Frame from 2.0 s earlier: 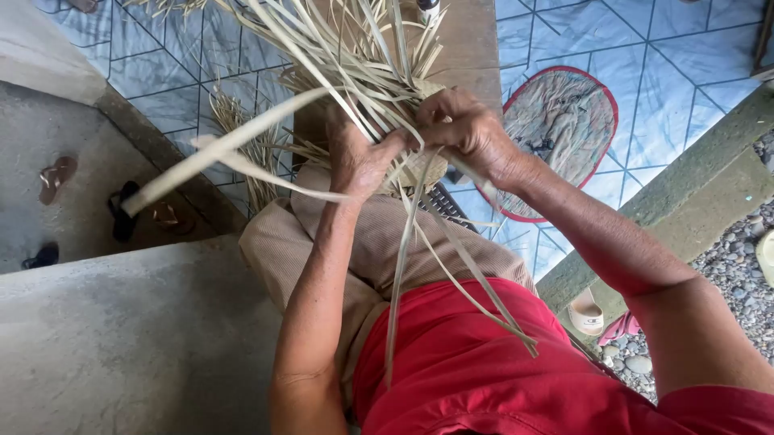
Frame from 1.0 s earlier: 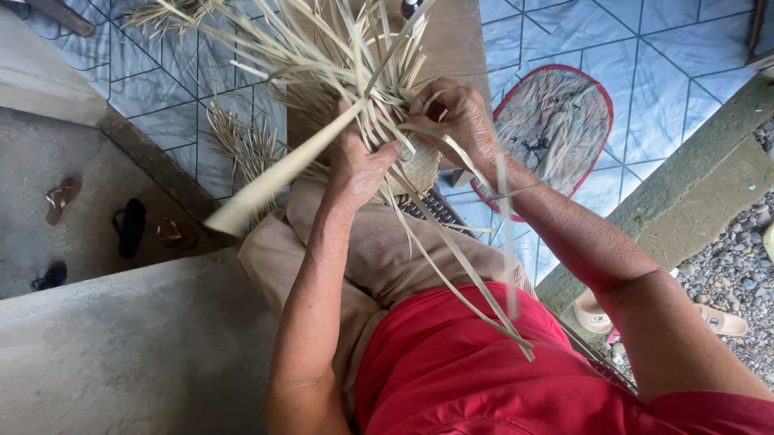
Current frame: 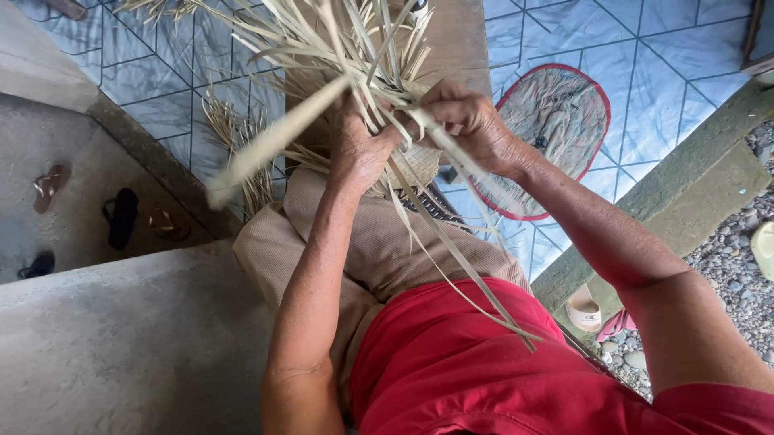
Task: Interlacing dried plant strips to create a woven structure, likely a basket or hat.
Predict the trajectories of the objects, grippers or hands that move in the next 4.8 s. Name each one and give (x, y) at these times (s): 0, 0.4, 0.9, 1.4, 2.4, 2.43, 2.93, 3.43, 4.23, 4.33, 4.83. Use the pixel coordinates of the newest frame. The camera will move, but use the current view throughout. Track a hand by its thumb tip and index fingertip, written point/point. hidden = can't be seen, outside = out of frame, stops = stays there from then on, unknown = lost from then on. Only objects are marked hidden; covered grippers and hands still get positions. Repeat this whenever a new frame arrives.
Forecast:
left hand: (415, 122)/(386, 105) (413, 122)/(384, 87) (405, 114)/(392, 108) (337, 86)/(335, 78) (414, 157)/(413, 127) (414, 157)/(412, 126) (454, 203)/(427, 166) (398, 175)/(405, 157) (379, 153)/(389, 140) (377, 153)/(389, 139) (402, 136)/(398, 124)
right hand: (421, 144)/(413, 132) (397, 120)/(401, 116) (431, 170)/(427, 149) (416, 191)/(403, 203) (416, 137)/(426, 130) (417, 135)/(425, 130) (413, 226)/(403, 215) (761, 348)/(769, 331) (752, 300)/(759, 317) (748, 293)/(755, 311) (417, 146)/(431, 88)

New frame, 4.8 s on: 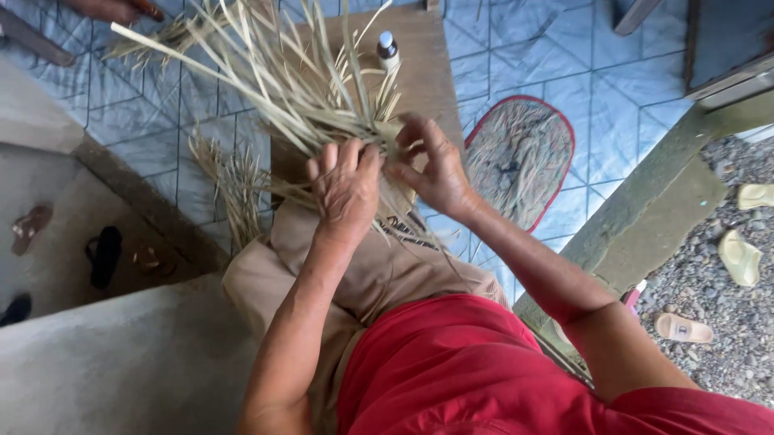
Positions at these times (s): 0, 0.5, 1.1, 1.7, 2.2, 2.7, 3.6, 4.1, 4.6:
partly woven straw basket with loose strips: (375, 145) (368, 151) (363, 165) (368, 160) (364, 174) (372, 177) (368, 176) (367, 172) (364, 169)
left hand: (377, 160)/(374, 149) (368, 157)/(357, 165) (335, 197)/(336, 193) (335, 199)/(335, 199) (339, 195)/(333, 195) (342, 192)/(338, 193) (356, 189)/(341, 187) (363, 185)/(333, 195) (361, 172)/(333, 193)
right hand: (392, 168)/(401, 116) (375, 181)/(399, 108) (379, 180)/(397, 116) (392, 210)/(406, 135) (337, 156)/(341, 150) (351, 181)/(343, 169) (346, 173)/(348, 162) (352, 165)/(351, 164) (380, 189)/(369, 189)

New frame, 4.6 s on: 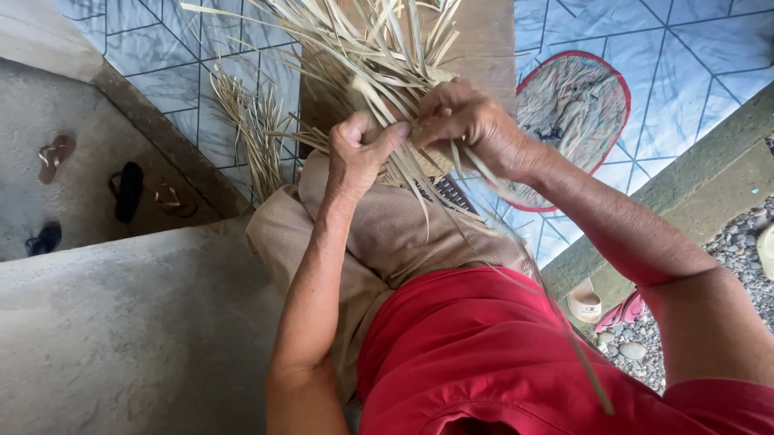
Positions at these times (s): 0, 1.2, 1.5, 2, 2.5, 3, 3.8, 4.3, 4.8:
left hand: (405, 130)/(371, 151) (419, 125)/(382, 80) (423, 122)/(374, 83) (427, 119)/(386, 86) (420, 123)/(409, 97) (415, 118)/(414, 99) (411, 114)/(398, 96) (413, 113)/(399, 88) (420, 111)/(403, 89)
right hand: (424, 150)/(413, 149) (421, 131)/(423, 133) (412, 116)/(414, 102) (421, 103)/(417, 99) (435, 109)/(438, 108) (433, 106)/(431, 100) (427, 117)/(428, 111) (444, 121)/(436, 111) (419, 97)/(412, 85)

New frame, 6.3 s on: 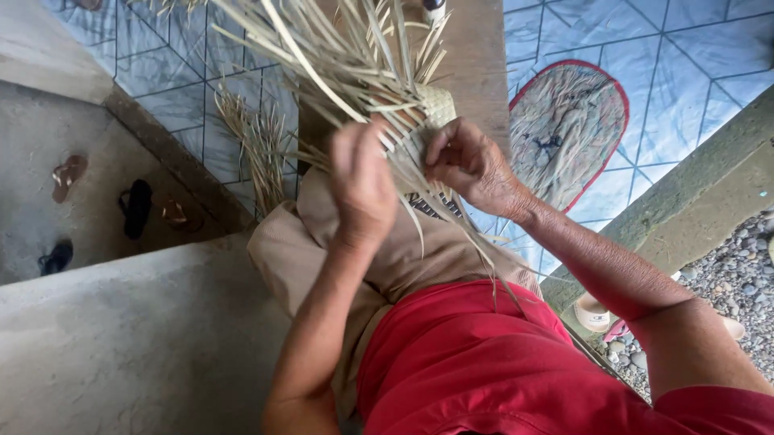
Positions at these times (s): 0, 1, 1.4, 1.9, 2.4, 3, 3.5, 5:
partly woven straw basket with loose strips: (404, 126) (405, 123) (404, 121) (408, 132) (399, 135) (406, 131) (402, 143) (405, 144)
left hand: (368, 141)/(378, 115) (423, 162)/(425, 128) (443, 151)/(444, 140) (413, 113)/(401, 121) (367, 167)/(366, 157) (366, 165)/(368, 162) (368, 162)/(367, 159) (384, 152)/(367, 159)
right hand: (440, 166)/(433, 145) (420, 127)/(420, 129) (438, 103)/(436, 56) (420, 148)/(433, 86) (423, 152)/(433, 93) (448, 170)/(460, 95) (387, 125)/(387, 116) (383, 141)/(380, 138)

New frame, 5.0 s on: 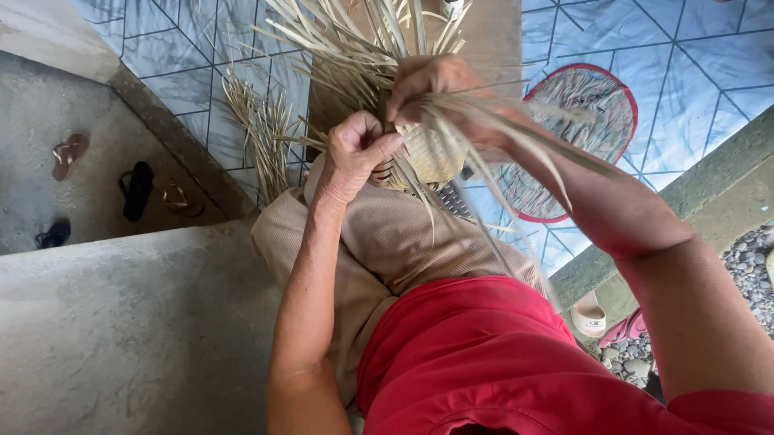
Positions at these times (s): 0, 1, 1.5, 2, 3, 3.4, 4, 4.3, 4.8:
left hand: (396, 140)/(378, 147) (409, 129)/(378, 145) (409, 131)/(377, 104) (411, 136)/(382, 82) (403, 133)/(408, 63) (408, 129)/(385, 80) (421, 122)/(398, 77) (416, 122)/(397, 86) (429, 115)/(396, 81)
right hand: (396, 129)/(393, 125) (420, 141)/(424, 139) (425, 103)/(417, 94) (431, 113)/(412, 90) (436, 101)/(418, 88) (415, 123)/(423, 102) (413, 104)/(413, 85) (436, 122)/(443, 110) (417, 106)/(426, 84)

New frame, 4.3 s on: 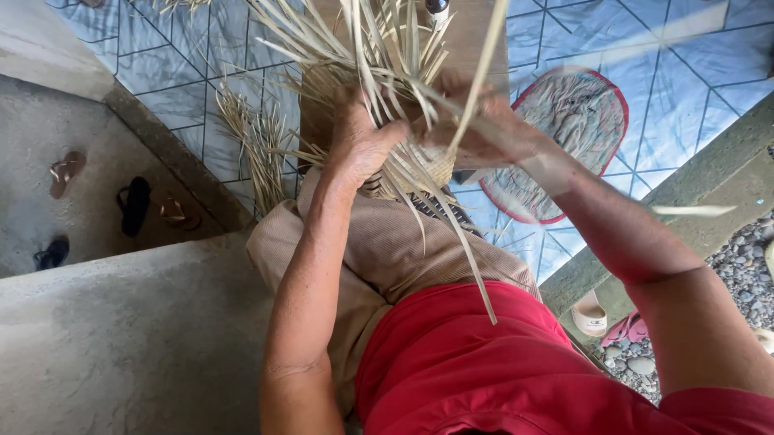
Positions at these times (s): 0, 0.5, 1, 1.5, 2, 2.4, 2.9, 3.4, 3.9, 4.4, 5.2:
partly woven straw basket with loose strips: (409, 138) (410, 135) (413, 137) (410, 135) (411, 129) (405, 124) (408, 123) (408, 120) (408, 130) (410, 127) (411, 136)
left hand: (410, 131)/(390, 97) (423, 124)/(389, 92) (424, 117)/(385, 86) (421, 114)/(416, 96) (312, 58)/(286, 56) (447, 136)/(426, 106) (452, 154)/(428, 120) (460, 132)/(458, 113) (429, 98)/(420, 110) (388, 119)/(382, 130) (366, 183)/(359, 160)
right hand: (429, 132)/(436, 119) (411, 116)/(419, 94) (420, 109)/(420, 110) (451, 152)/(440, 131) (470, 193)/(456, 202) (464, 153)/(449, 158) (432, 120)/(434, 115) (446, 104)/(428, 90) (433, 140)/(444, 71) (433, 140)/(437, 82) (465, 99)/(459, 83)

